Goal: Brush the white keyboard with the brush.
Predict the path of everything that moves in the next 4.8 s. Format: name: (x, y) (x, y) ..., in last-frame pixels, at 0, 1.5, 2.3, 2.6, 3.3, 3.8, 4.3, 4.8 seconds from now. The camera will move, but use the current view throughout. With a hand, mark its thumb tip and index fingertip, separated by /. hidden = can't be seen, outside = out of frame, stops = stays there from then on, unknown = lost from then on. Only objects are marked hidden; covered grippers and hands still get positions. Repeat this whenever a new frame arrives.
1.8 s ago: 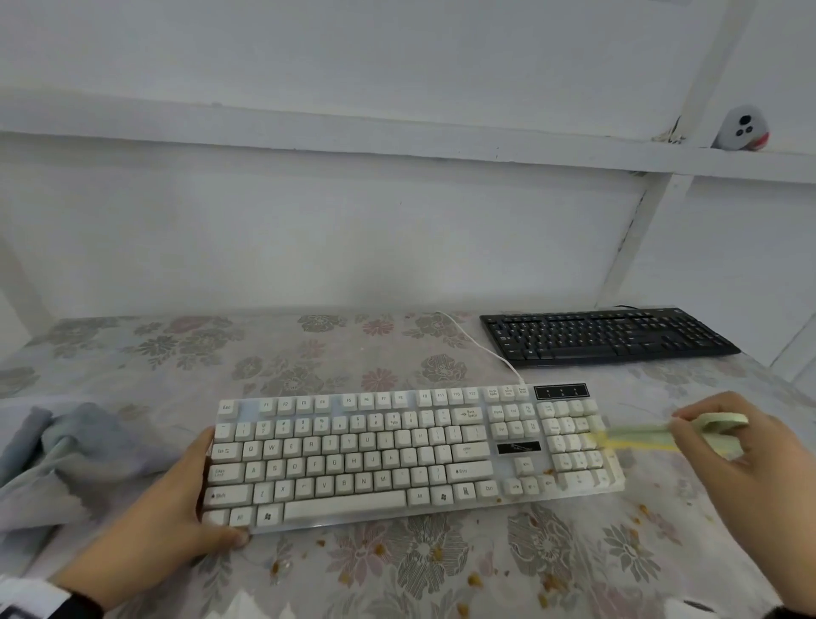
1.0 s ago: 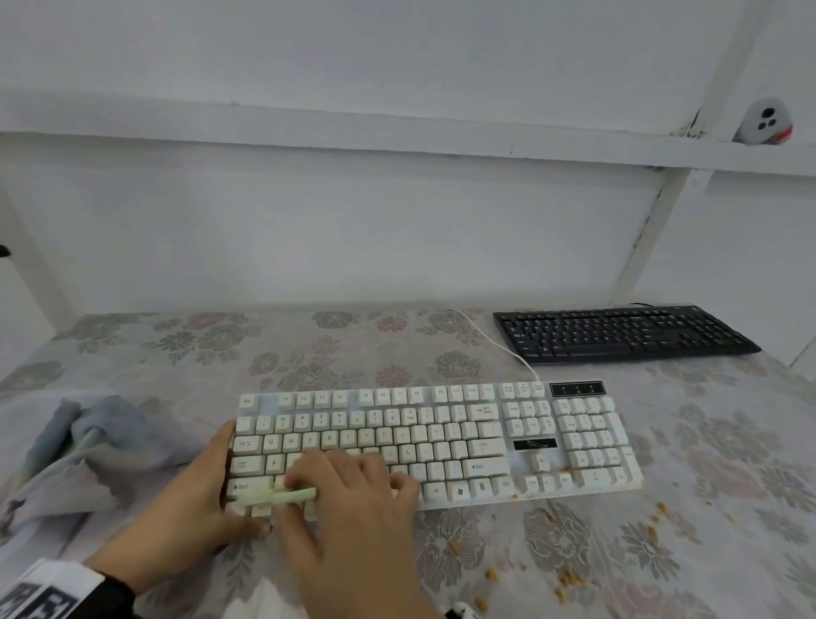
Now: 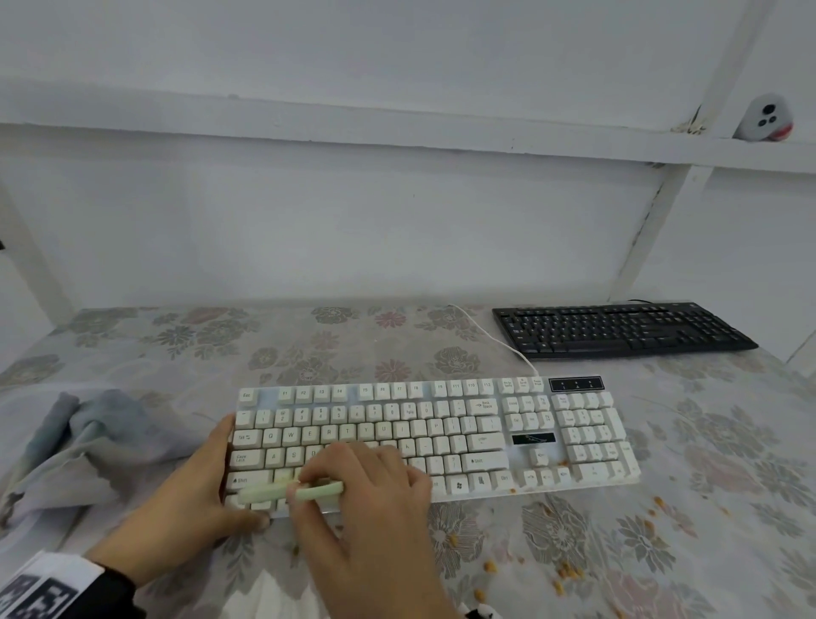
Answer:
green hand brush with yellow bristles: (283, 490) (413, 462) (481, 452) (498, 453) (533, 444) (580, 420) (569, 447) (615, 464)
right hand: (290, 501)/(301, 490) (431, 462)/(429, 433) (488, 432)/(498, 449) (505, 433)/(513, 431) (542, 419)/(555, 435) (597, 401)/(603, 419) (580, 438)/(587, 437) (621, 444)/(626, 444)

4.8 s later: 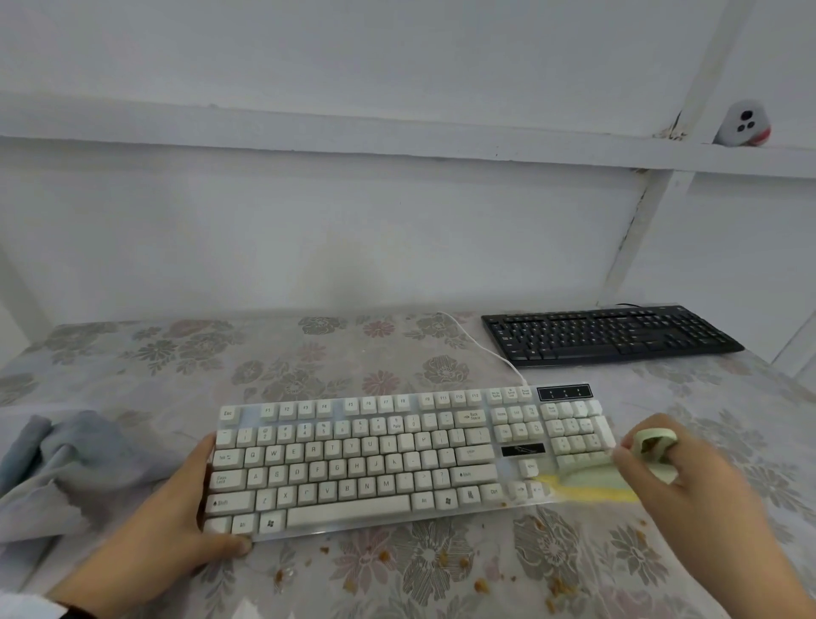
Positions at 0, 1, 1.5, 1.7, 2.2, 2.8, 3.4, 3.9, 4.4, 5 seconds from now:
green hand brush with yellow bristles: (604, 477) (605, 460) (656, 464) (658, 460) (450, 494) (264, 541) (425, 510) (465, 504) (567, 472) (658, 479)
left hand: (250, 545)/(245, 435) (248, 553)/(253, 433) (249, 551)/(255, 433) (252, 548)/(250, 431) (255, 548)/(256, 431) (267, 542)/(265, 437) (257, 559)/(260, 438) (256, 552)/(261, 449) (254, 561)/(262, 440) (253, 545)/(251, 438)
right hand: (610, 455)/(614, 457) (623, 449)/(627, 450) (673, 448)/(675, 450) (668, 444)/(666, 445) (443, 500)/(450, 469) (269, 550)/(284, 530) (440, 513)/(441, 490) (484, 504)/(482, 484) (568, 471)/(574, 485) (656, 449)/(675, 458)

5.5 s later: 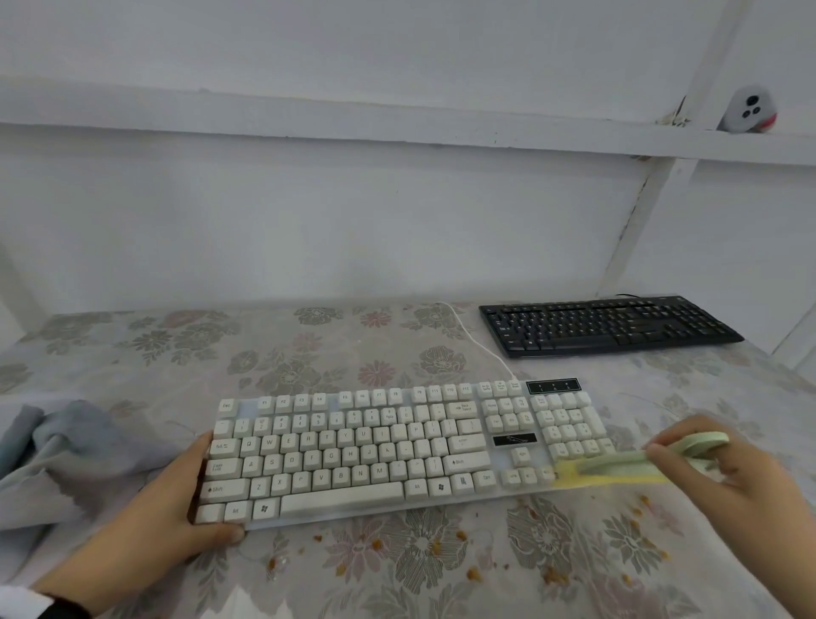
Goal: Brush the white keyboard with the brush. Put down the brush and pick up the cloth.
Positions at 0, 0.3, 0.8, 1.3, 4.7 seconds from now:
green hand brush with yellow bristles: (627, 463) (702, 454) (347, 521) (428, 507) outside
left hand: (243, 537)/(243, 434) (248, 545)/(252, 438) (248, 548)/(249, 438) (246, 551)/(250, 433) outside
right hand: (649, 455)/(654, 456) (712, 449)/(714, 444) (343, 547)/(351, 501) (446, 517)/(452, 502) outside

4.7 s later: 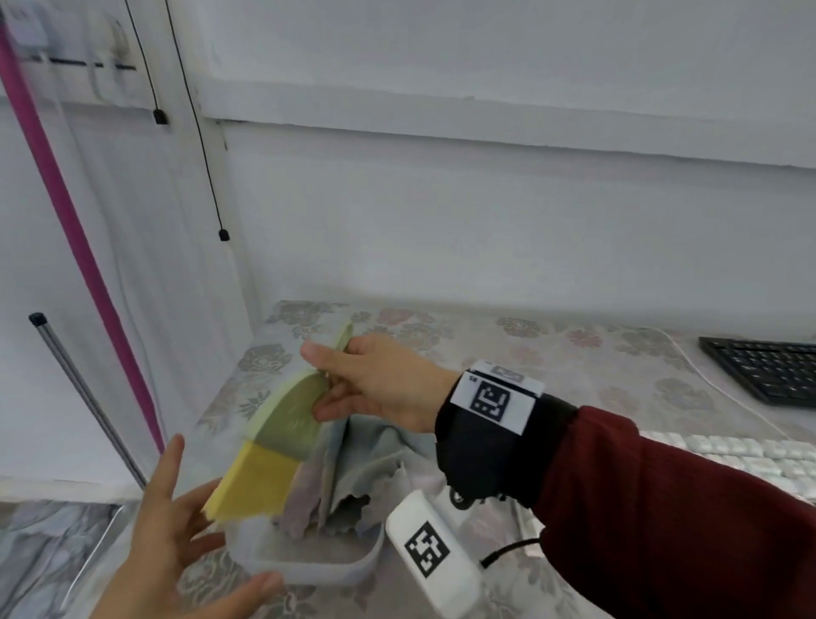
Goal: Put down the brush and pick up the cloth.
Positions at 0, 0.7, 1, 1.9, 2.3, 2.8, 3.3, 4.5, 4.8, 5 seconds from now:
grey cleaning cloth: (363, 470) (358, 482) (358, 490) (404, 441) (521, 419) (734, 431) outside (802, 466) (789, 439) (784, 444)
right hand: (298, 349)/(301, 373) (326, 415)/(339, 411) (349, 436)/(350, 434) (397, 390)/(378, 382) (500, 353)/(483, 344) (725, 361)/(698, 340) outside/(792, 357) (745, 369)/(737, 344) (789, 485)/(746, 386) (778, 401)/(751, 372)

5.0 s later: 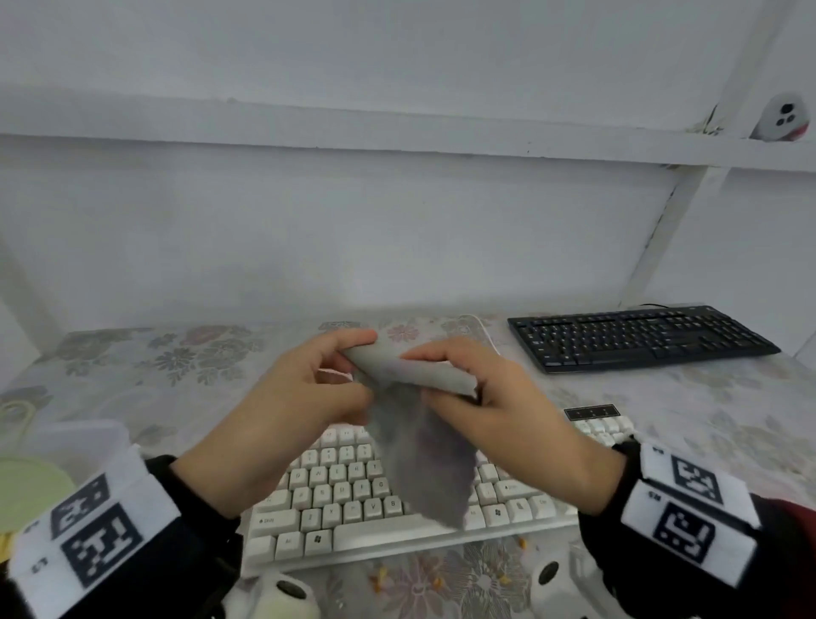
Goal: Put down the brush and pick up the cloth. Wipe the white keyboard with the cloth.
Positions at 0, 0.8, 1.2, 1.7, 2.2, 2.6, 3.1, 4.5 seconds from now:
grey cleaning cloth: (418, 428) (418, 418) (417, 420) (425, 422) (424, 410) (427, 409) (399, 442) (301, 427)
left hand: (386, 391)/(384, 333) (383, 385)/(390, 361) (386, 407)/(383, 388) (385, 400)/(379, 352) (391, 430)/(391, 378) (393, 408)/(392, 399) (389, 414)/(379, 406) (299, 573)/(297, 458)
right hand: (426, 385)/(400, 361) (466, 366)/(439, 350) (456, 396)/(444, 381) (467, 373)/(459, 355) (456, 416)/(444, 396) (445, 400)/(439, 398) (401, 467)/(362, 396) (307, 417)/(329, 433)

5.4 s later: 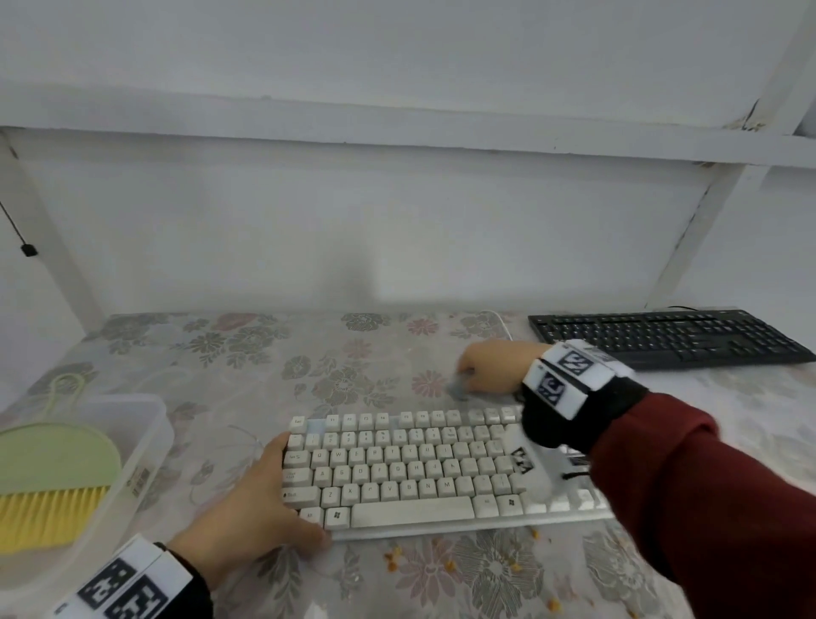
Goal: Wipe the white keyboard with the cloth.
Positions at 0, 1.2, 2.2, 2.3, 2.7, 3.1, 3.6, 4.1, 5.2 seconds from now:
grey cleaning cloth: (458, 387) (541, 398) (614, 396) (604, 384) (304, 397) (308, 425) (331, 427) (376, 418) (408, 416)
left hand: (320, 546)/(317, 437) (320, 560)/(314, 438) (322, 558)/(316, 433) (319, 558)/(316, 434) (322, 546)/(312, 442) (332, 535)/(308, 433) (318, 543)/(311, 436) (323, 538)/(313, 434) (324, 534)/(304, 430)
right hand: (443, 387)/(467, 398) (560, 393)/(540, 396) (613, 392)/(601, 395) (590, 382)/(589, 387) (312, 395)/(308, 399) (319, 412)/(312, 425) (333, 420)/(326, 418) (381, 412)/(368, 413) (415, 417)/(399, 412)

